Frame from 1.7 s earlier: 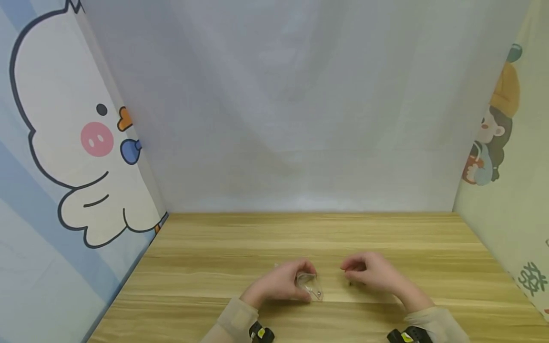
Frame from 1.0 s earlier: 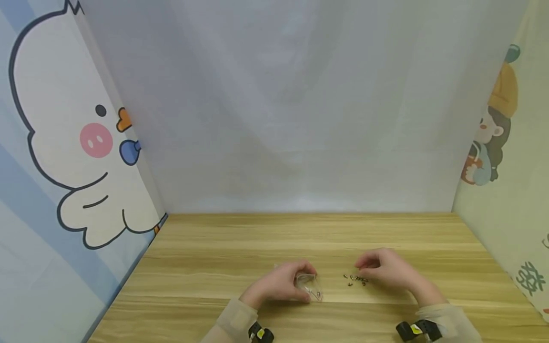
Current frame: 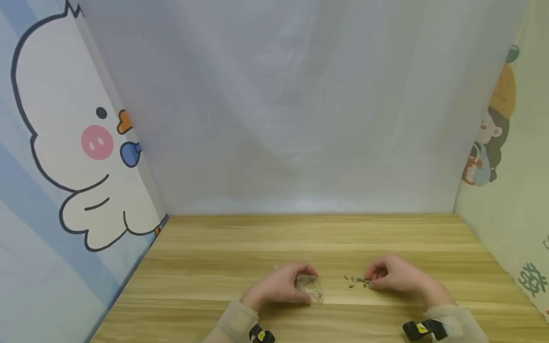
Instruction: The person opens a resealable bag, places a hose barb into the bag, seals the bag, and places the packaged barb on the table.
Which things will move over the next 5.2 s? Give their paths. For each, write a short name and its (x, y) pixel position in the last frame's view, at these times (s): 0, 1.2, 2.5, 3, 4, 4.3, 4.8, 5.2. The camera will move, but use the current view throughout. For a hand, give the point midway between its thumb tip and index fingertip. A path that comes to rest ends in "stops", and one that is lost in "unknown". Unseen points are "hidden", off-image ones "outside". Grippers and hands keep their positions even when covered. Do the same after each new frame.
small dark metal barb: (367, 281) (366, 280) (365, 278) (361, 276) (333, 282) (327, 285) (318, 286) (317, 285)
right hand: (359, 277) (359, 277) (359, 274) (353, 272) (328, 277) (322, 280) (315, 281) (313, 281)

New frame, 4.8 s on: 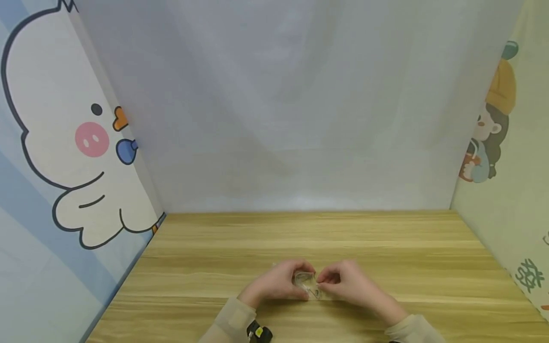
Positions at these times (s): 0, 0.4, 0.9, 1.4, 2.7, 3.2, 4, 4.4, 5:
right hand: (313, 279) (310, 279) (308, 278) (308, 277) (312, 275) (321, 266) (350, 274) (352, 277) (354, 280)

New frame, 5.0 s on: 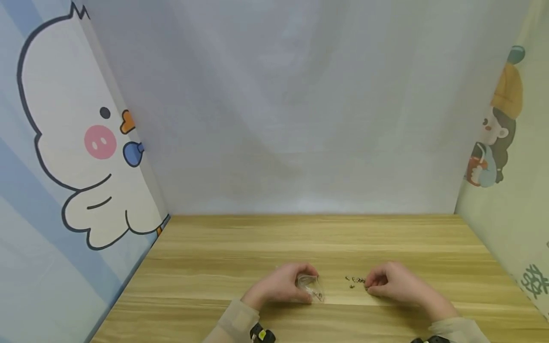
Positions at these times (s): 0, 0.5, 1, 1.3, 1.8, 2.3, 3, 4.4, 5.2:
small dark metal barb: (366, 288) (367, 290) (367, 290) (368, 291) (367, 291) (367, 290) (357, 286) (316, 285) hidden
right hand: (358, 284) (360, 285) (360, 286) (359, 286) (359, 285) (359, 285) (349, 281) (311, 279) (324, 272)

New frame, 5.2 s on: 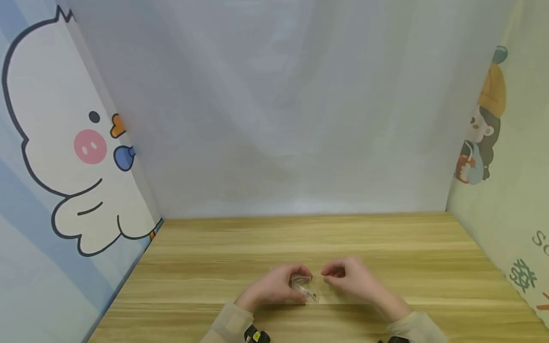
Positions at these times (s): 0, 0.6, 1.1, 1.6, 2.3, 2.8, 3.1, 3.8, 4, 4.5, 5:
right hand: (317, 272) (341, 264) (349, 270) (349, 273) (349, 275) (350, 275) (350, 275) (350, 272) (350, 271) (348, 272) (341, 274)

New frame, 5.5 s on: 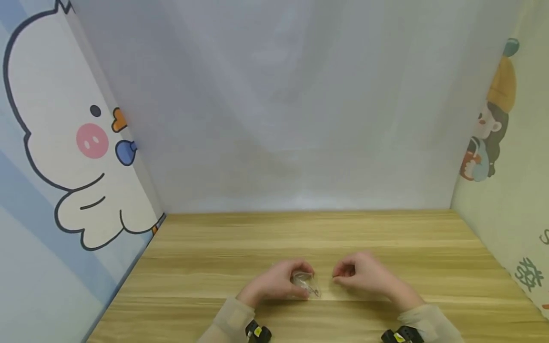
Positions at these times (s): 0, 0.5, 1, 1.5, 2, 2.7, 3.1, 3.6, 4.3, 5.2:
small dark metal barb: (333, 279) (322, 282) (314, 282) (310, 281) hidden hidden hidden hidden hidden hidden
right hand: (327, 273) (316, 277) (309, 278) (307, 277) (313, 276) (342, 263) (348, 265) (348, 270) (349, 273) (349, 275)

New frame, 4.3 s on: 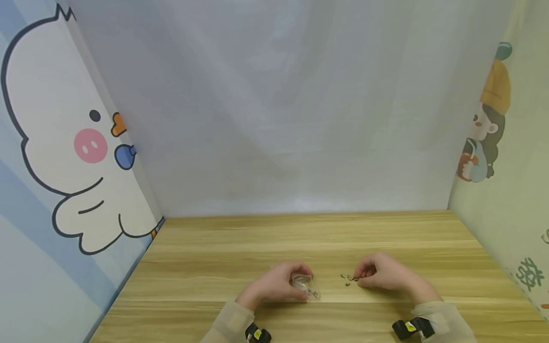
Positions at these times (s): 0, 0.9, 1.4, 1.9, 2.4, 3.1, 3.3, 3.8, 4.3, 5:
small dark metal barb: (357, 279) (356, 280) (358, 280) (359, 280) (359, 281) (348, 282) (343, 281) (328, 284) (321, 285) (312, 286)
right hand: (349, 275) (349, 277) (351, 276) (353, 276) (353, 276) (342, 277) (337, 276) (323, 278) (316, 280) (307, 281)

